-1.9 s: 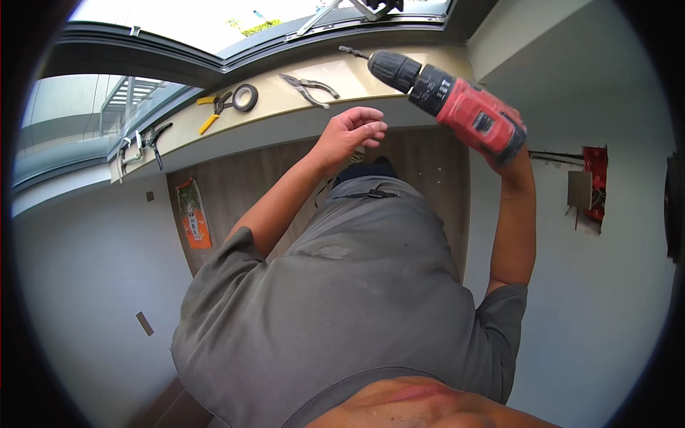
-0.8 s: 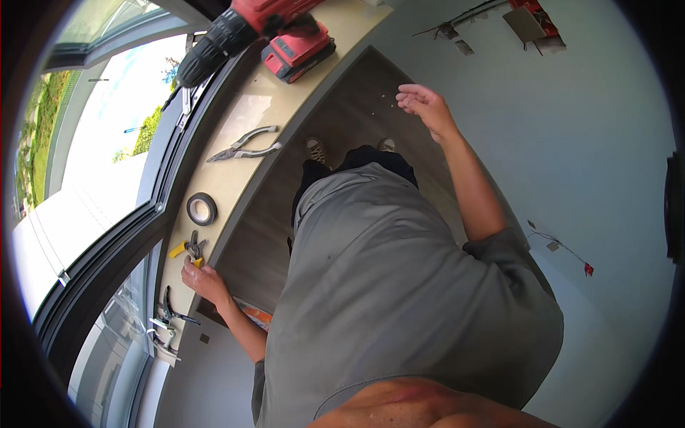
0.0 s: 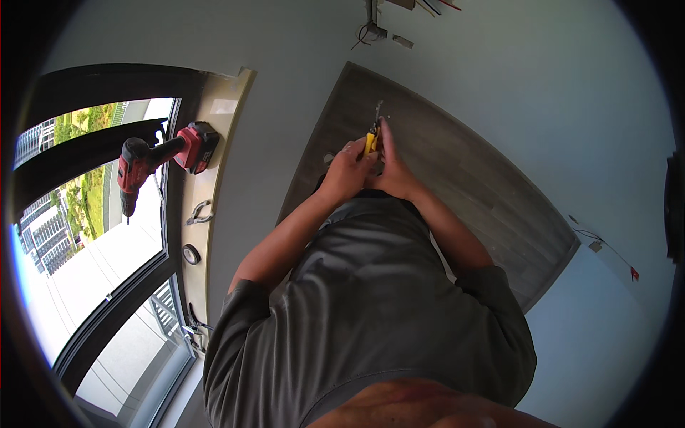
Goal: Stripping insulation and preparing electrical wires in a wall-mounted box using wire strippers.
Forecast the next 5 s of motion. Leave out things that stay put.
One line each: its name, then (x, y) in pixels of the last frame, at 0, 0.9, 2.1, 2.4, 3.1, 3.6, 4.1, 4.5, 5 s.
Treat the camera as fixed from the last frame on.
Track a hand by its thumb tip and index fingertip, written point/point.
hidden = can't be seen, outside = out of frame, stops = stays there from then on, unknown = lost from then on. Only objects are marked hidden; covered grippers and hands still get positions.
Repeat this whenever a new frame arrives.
yellow-handled wire strippers: (374, 134) (405, 74) (395, 59) (384, 77) (387, 57) (382, 56) (383, 57) (386, 49) (382, 50)
thick blue wire: hidden (365, 41) (377, 34) (372, 29) hidden hidden hidden hidden (380, 37)
thick yellow wire: hidden (356, 24) (369, 50) stops
left hand: (372, 152)/(373, 142) (356, 31)/(357, 29) (374, 38)/(377, 34) (370, 33)/(376, 31) (373, 34)/(379, 33) (373, 37)/(377, 41) (373, 40)/(376, 43) (378, 42)/(375, 42) (388, 53)/(373, 47)
right hand: (357, 178)/(379, 120) (403, 81)/(402, 70) (391, 55)/(392, 41) (392, 78)/(402, 52) (390, 56)/(396, 40) (388, 51)/(393, 37) (390, 48)/(392, 35) (394, 44)/(396, 34) (389, 52)/(390, 42)

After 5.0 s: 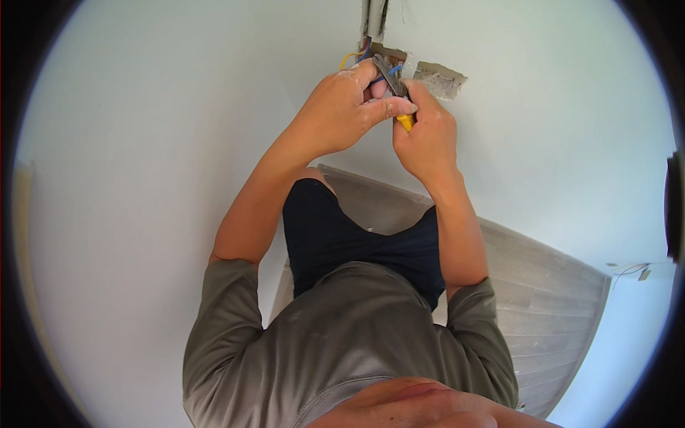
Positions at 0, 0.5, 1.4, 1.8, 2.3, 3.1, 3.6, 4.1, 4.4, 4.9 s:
yellow-handled wire strippers: (397, 92) (396, 97) (384, 125) (372, 107) (415, 131) (425, 92) (423, 96) (422, 91) (422, 90) (413, 106)
thick blue wire: (383, 75) (373, 81) (334, 75) stops
thick yellow wire: (347, 58) (347, 58) (347, 58) (332, 57) (342, 73) hidden hidden hidden hidden (384, 85)
left hand: (405, 106)/(371, 97) (405, 109)/(358, 100) (326, 108)/(335, 98) (323, 102)/(342, 87) (346, 104)/(368, 90) (390, 79)/(398, 91) (386, 82)/(395, 93) (397, 85)/(391, 91) (399, 82)/(395, 89) (410, 102)/(385, 109)
right hand: (401, 110)/(403, 86) (383, 110)/(382, 96) (353, 109)/(365, 105) (345, 100)/(360, 90) (378, 111)/(391, 107) (434, 109)/(434, 68) (433, 108)/(432, 67) (439, 92)/(432, 65) (440, 88)/(433, 63) (400, 118)/(402, 92)

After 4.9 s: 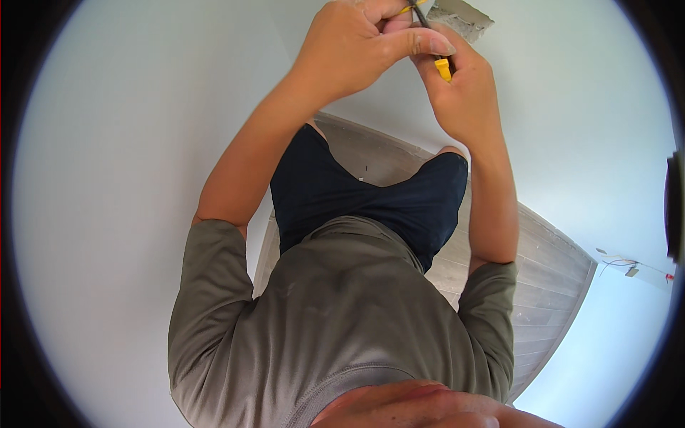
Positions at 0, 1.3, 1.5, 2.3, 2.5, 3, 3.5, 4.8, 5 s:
yellow-handled wire strippers: (435, 45) (458, 73) (447, 55) (432, 48) (430, 44) (414, 65) (412, 123) (388, 33) (395, 34)
thick yellow wire: (409, 9) (359, 8) stops
dark red wire: hidden (419, 21) (418, 25) (420, 29) (418, 31) (400, 43) (331, 19) (339, 19) (340, 18)
left hand: (436, 36)/(402, 41) (424, 34)/(427, 31) (425, 30)/(425, 31) (418, 38)/(417, 41) (422, 44)/(421, 41) (425, 68)/(392, 56) (317, 65)/(314, 52) outside outside
right hand: (416, 56)/(423, 27) (450, 95)/(471, 57) (443, 76)/(463, 36) (440, 69)/(449, 29) (439, 63)/(444, 27) (404, 78)/(414, 49) (395, 130)/(410, 104) (381, 27)/(409, 14) (393, 31)/(410, 13)

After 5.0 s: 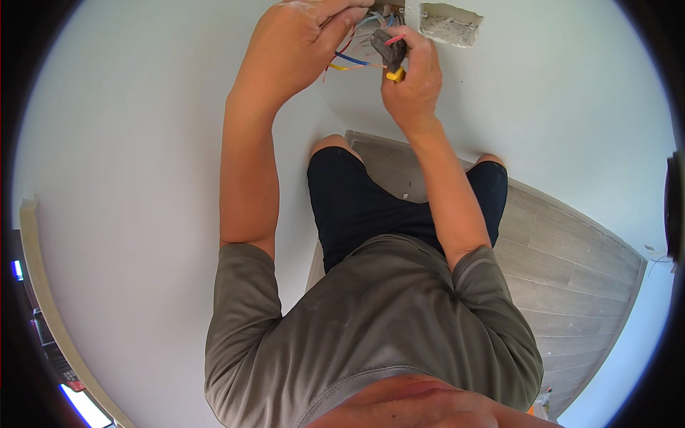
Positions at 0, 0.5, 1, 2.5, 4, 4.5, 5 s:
yellow-handled wire strippers: (393, 56) (450, 54) (488, 111) (444, 56) (450, 54) (447, 58) (455, 58)
thin pinkish-red wire: hidden (409, 34) (427, 50) (435, 32) hidden hidden hidden
left hand: (355, 12)/(358, 4) (391, 87)/(396, 67) (416, 52)/(430, 43) (419, 43)/(423, 51) (420, 36)/(425, 23) (420, 36)/(426, 25) (428, 49)/(417, 14)
right hand: (392, 51)/(399, 31) (411, 50)/(428, 35) (462, 114)/(474, 84) (446, 81)/(459, 50) (463, 73)/(466, 39) (457, 77)/(461, 40) (472, 63)/(466, 37)

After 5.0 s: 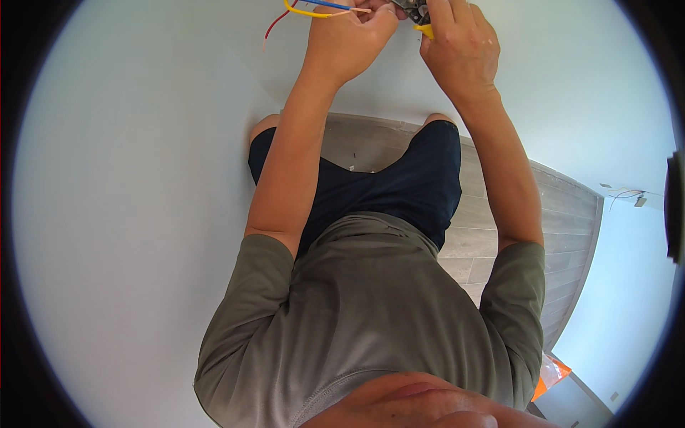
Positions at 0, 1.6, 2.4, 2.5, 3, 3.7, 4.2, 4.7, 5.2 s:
yellow-handled wire strippers: (418, 14) (405, 21) (415, 42) (417, 37) (430, 114) (400, 134) (392, 135) (390, 136) (385, 140)
thin pinkish-red wire: hidden outside (394, 18) (391, 15) outside (371, 0) stops
thin green wire: hidden hidden hidden hidden (339, 4) (339, 4) (346, 0) (347, 0) (361, 7)
left hand: (391, 4)/outside (403, 18)/outside (409, 37)/(381, 25) (409, 32)/(378, 25) (419, 22)/(394, 21) (331, 57)/(325, 43) (328, 13)/(332, 0) outside/(351, 2) (351, 17)/(357, 15)
right hand: (436, 19)/outside (393, 43)/(400, 24) (399, 60)/(404, 40) (399, 62)/(399, 44) (411, 123)/(417, 97) (386, 142)/(384, 115) (383, 141)/(377, 120) (381, 140)/(374, 125) (376, 144)/(370, 128)

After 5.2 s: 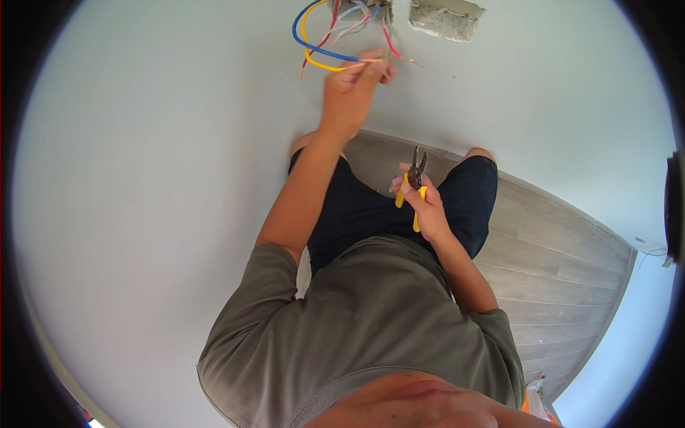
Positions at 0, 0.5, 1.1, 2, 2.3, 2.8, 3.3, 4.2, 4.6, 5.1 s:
dark red wire: (325, 40) (325, 40) (325, 40) (325, 40) (320, 23) (323, 34) stops
thin white wire: (347, 29) (354, 29) (367, 35) (372, 41) stops
thin pale blue wire: (351, 11) (351, 11) (351, 11) (351, 11) (351, 11) (351, 11) (351, 11) (349, 30) (346, 42) (360, 48)
left hand: (378, 59)/(387, 55) (347, 27)/(377, 33) (363, 46)/(378, 47) (246, 66)/(266, 56) (294, 60)/(322, 53) (328, 13)/(360, 29) (346, 12)/(391, 30) (325, 44)/(347, 42) (315, 57)/(344, 51) (275, 103)/(270, 74)

